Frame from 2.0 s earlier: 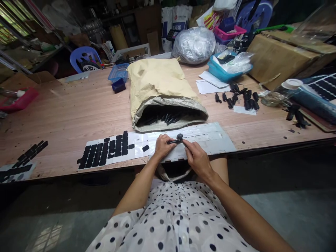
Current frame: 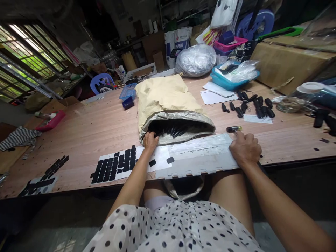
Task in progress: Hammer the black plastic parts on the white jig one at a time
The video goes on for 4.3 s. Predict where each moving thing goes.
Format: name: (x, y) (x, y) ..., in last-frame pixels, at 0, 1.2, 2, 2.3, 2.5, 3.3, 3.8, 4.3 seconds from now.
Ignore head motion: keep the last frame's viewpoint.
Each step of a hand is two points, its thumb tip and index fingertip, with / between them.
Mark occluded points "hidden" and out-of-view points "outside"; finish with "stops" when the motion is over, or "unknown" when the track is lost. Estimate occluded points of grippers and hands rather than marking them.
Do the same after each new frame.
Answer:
small hammer with yellow tip: (238, 136) (240, 135) (195, 159) (192, 160) (195, 158) (244, 153) (244, 153) (242, 133)
tapered black plastic part: hidden (184, 154) (185, 154) (186, 154) (185, 154) (187, 155) (191, 170) hidden
left hand: (157, 137)/(157, 136) (182, 158)/(183, 153) (186, 157)/(186, 153) (185, 156)/(187, 154) (186, 156)/(187, 154) (182, 160)/(184, 153) (186, 169)/(186, 178) (186, 188)/(188, 185)
right hand: (235, 139)/(233, 134) (239, 139)/(236, 132) (197, 164)/(189, 155) (195, 165)/(186, 157) (197, 164)/(188, 154) (238, 148)/(239, 140) (241, 148)/(241, 141) (239, 137)/(234, 130)

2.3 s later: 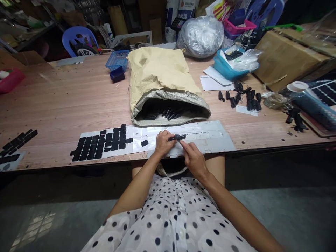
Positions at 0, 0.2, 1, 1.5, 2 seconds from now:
small hammer with yellow tip: (182, 143) (186, 141) (226, 140) (226, 139) (227, 123)
tapered black plastic part: (176, 138) (175, 138) (176, 138) (180, 152) hidden
left hand: (175, 139)/(177, 138) (175, 139)/(177, 137) (171, 143)/(174, 136) (176, 150)/(174, 159) (173, 167)/(174, 164)
right hand: (185, 148)/(177, 140) (187, 147)/(180, 138) (223, 135)/(224, 129) (225, 136)/(226, 129) (224, 126)/(221, 120)

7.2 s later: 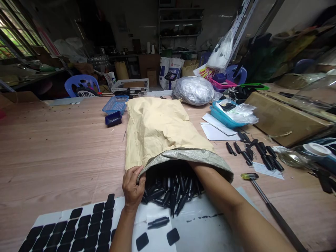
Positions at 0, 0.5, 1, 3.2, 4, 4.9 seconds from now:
small hammer with yellow tip: (269, 204) (269, 204) (269, 204) (263, 194) (263, 197) outside
tapered black plastic part: hidden hidden hidden hidden (158, 211) (188, 212)
left hand: (141, 172)/(145, 166) (143, 171)/(146, 165) (152, 163)/(147, 147) outside/(199, 250) (155, 215)/(156, 211) (189, 216)/(189, 211)

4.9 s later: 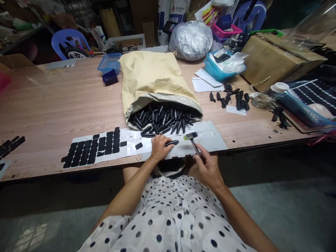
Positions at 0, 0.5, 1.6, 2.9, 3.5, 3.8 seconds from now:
small hammer with yellow tip: (197, 149) (180, 150) (218, 130) stops
tapered black plastic part: hidden hidden hidden hidden (150, 142) (166, 141)
left hand: (172, 145)/(172, 142) (174, 144)/(175, 142) (172, 143)/(172, 142) (155, 144)/(157, 140) (152, 142)/(152, 140) (168, 143)/(168, 141)
right hand: (195, 155)/(193, 145) (185, 157)/(178, 147) (219, 133)/(216, 128) (214, 134)/(215, 128) stops

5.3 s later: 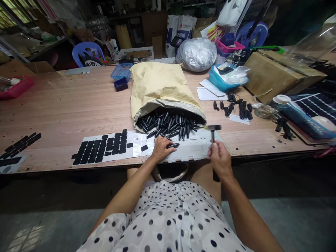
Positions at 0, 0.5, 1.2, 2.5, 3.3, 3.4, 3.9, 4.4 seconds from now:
small hammer with yellow tip: (214, 143) (190, 153) (188, 153) (224, 139) (223, 138) (224, 138) (222, 139) (226, 138)
left hand: (174, 149)/(174, 145) (175, 148)/(174, 146) (177, 148)/(176, 146) (176, 149)/(176, 147) (180, 189)/(193, 186) (182, 213)/(195, 205) unknown
right hand: (212, 144)/(207, 144) (189, 156)/(184, 148) (187, 158)/(183, 148) (222, 144)/(220, 136) (221, 143)/(222, 136) stops

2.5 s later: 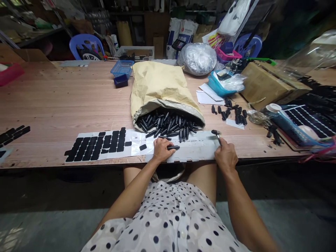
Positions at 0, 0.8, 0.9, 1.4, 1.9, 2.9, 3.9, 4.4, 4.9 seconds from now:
small hammer with yellow tip: (220, 142) (219, 140) (220, 141) (217, 142) (222, 141) (220, 141) (217, 141) (220, 141) (184, 153)
tapered black plastic part: hidden hidden hidden hidden hidden hidden (146, 133) (171, 149) (171, 148)
left hand: (174, 150)/(174, 147) (178, 189)/(191, 187) (181, 212)/(194, 205) unknown
right hand: (218, 146)/(216, 138) (217, 145)/(218, 138) (217, 145)/(218, 139) (217, 145)/(218, 139) (217, 146)/(218, 140) (217, 145)/(219, 140) (216, 145)/(217, 139) (217, 145)/(215, 137) (185, 159)/(179, 150)

